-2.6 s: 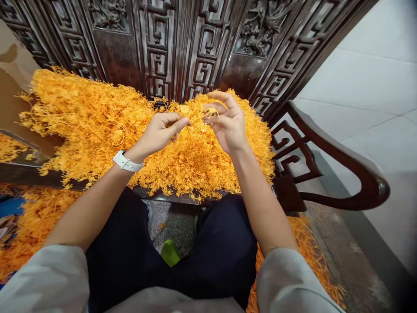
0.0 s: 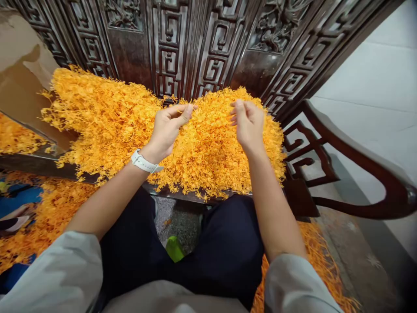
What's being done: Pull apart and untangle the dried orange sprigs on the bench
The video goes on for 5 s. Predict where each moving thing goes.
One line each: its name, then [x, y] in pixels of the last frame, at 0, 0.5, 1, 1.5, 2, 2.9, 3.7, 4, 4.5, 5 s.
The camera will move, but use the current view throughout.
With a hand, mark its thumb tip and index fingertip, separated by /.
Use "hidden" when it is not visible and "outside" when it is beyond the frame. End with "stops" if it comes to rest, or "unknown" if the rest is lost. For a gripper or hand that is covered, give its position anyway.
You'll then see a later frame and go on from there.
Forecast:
orange branching sprig: [194, 117] [205, 135] [197, 127] [203, 143] [204, 145] [204, 140] [207, 153] [207, 161] [204, 162] [195, 141]
left hand: [193, 106]/[193, 114] [209, 125]/[203, 127] [201, 112]/[194, 119] [207, 122]/[204, 130] [209, 125]/[203, 129] [207, 117]/[204, 129] [207, 108]/[193, 134] [203, 105]/[191, 132] [211, 112]/[191, 135] [194, 99]/[189, 123]
right hand: [235, 101]/[230, 108] [218, 101]/[208, 117] [206, 110]/[204, 114] [212, 103]/[207, 117] [213, 102]/[207, 118] [214, 101]/[212, 123] unknown

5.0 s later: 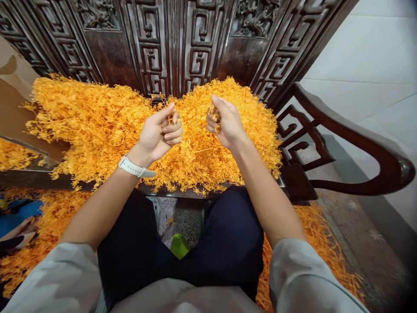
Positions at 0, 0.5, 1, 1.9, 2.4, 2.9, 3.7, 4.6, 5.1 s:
orange branching sprig: [182, 139] [171, 122] [191, 126] [161, 157] [179, 124] [178, 122] [184, 134] [188, 159] [197, 155]
left hand: [175, 96]/[173, 121] [149, 83]/[158, 106] [194, 120]/[189, 113] [176, 133]/[166, 127] [173, 101]/[169, 107] [172, 99]/[176, 103] [189, 127]/[190, 120] [194, 127]/[169, 140] [203, 138]/[188, 140]
right hand: [216, 88]/[213, 107] [198, 115]/[193, 111] [198, 107]/[199, 113] [216, 94]/[223, 98] [204, 103]/[196, 110] [184, 120]/[193, 119] [189, 112]/[193, 114] [195, 108]/[204, 109] [203, 98]/[201, 104]

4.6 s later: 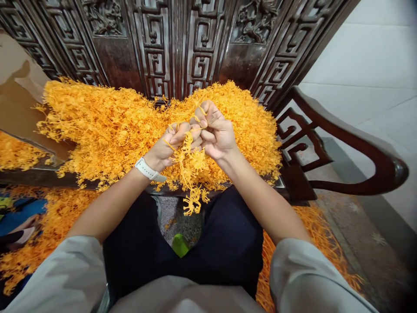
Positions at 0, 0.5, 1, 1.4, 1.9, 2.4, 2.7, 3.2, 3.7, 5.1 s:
orange branching sprig: [191, 156] [199, 153] [188, 135] [192, 133] [191, 134] [196, 147] [197, 147] [179, 118] [187, 120] [196, 122]
left hand: [197, 127]/[173, 139] [205, 137]/[191, 139] [191, 114]/[187, 115] [207, 125]/[195, 127] [202, 120]/[195, 123] [208, 138]/[196, 137] [208, 145]/[196, 141] [184, 105]/[185, 107] [192, 110]/[190, 115] [208, 134]/[203, 126]
right hand: [198, 109]/[206, 110] [205, 100]/[203, 105] [199, 115]/[197, 125] [206, 101]/[207, 113] [200, 102]/[205, 121] [198, 102]/[211, 124] [211, 96]/[216, 120] [241, 94]/[235, 97] unknown

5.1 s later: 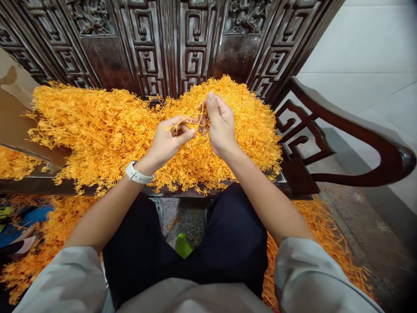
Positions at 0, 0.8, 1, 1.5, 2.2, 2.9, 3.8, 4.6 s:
orange branching sprig: [190, 122] [196, 130] [168, 102] [162, 103] [110, 90] [144, 92] [177, 115] [158, 142]
left hand: [204, 134]/[198, 125] [196, 123]/[185, 141] [174, 101]/[172, 124] [166, 96]/[168, 97] [121, 82]/[120, 81] [139, 93]/[145, 102] [196, 134]/[180, 129] [178, 132]/[169, 140]
right hand: [219, 89]/[200, 109] [215, 84]/[211, 123] [248, 68]/[225, 113] [226, 90]/[219, 91] [241, 156]/[231, 150] [216, 95]/[222, 106] [204, 103]/[206, 113] [247, 86]/[238, 97]

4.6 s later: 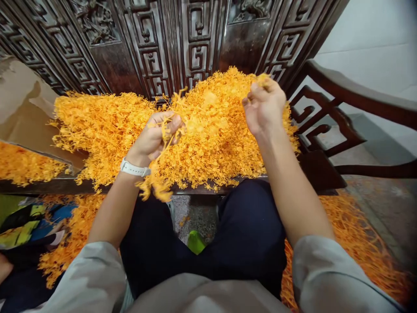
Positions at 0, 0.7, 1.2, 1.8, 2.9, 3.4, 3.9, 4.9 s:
orange branching sprig: [166, 139] [196, 121] [191, 123] [193, 119] [196, 126] [201, 141] [171, 137] [197, 137]
left hand: [184, 128]/[176, 137] [197, 123]/[182, 125] [202, 124]/[181, 128] [201, 118]/[198, 125] [209, 125]/[201, 124] [210, 120]/[195, 134] [178, 101]/[183, 119] [200, 116]/[189, 128]
right hand: [256, 75]/[247, 88] [211, 102]/[183, 116] [207, 94]/[201, 115] [215, 94]/[192, 110] [220, 82]/[215, 117] [203, 86]/[208, 121] [239, 67]/[227, 106] [203, 106]/[204, 124]

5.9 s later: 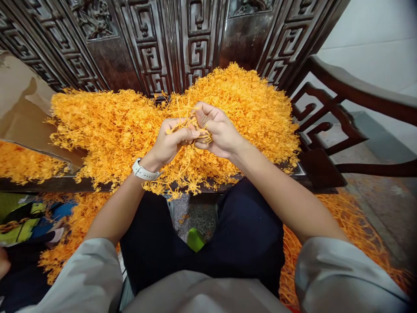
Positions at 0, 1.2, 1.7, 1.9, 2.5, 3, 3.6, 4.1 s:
orange branching sprig: [190, 139] [179, 120] [182, 115] [187, 119] [182, 120] [180, 134] [166, 112] [167, 105]
left hand: [199, 134]/[192, 139] [182, 99]/[188, 111] [186, 102]/[184, 107] [194, 108]/[189, 114] [188, 103]/[184, 114] [192, 104]/[188, 119] [165, 90]/[171, 107] [174, 96]/[173, 109]
right hand: [188, 104]/[199, 119] [234, 89]/[239, 80] [199, 118]/[202, 128] [198, 111]/[204, 128] [195, 122]/[204, 124] [194, 118]/[203, 122] [196, 128]/[199, 120] [194, 107]/[196, 125]

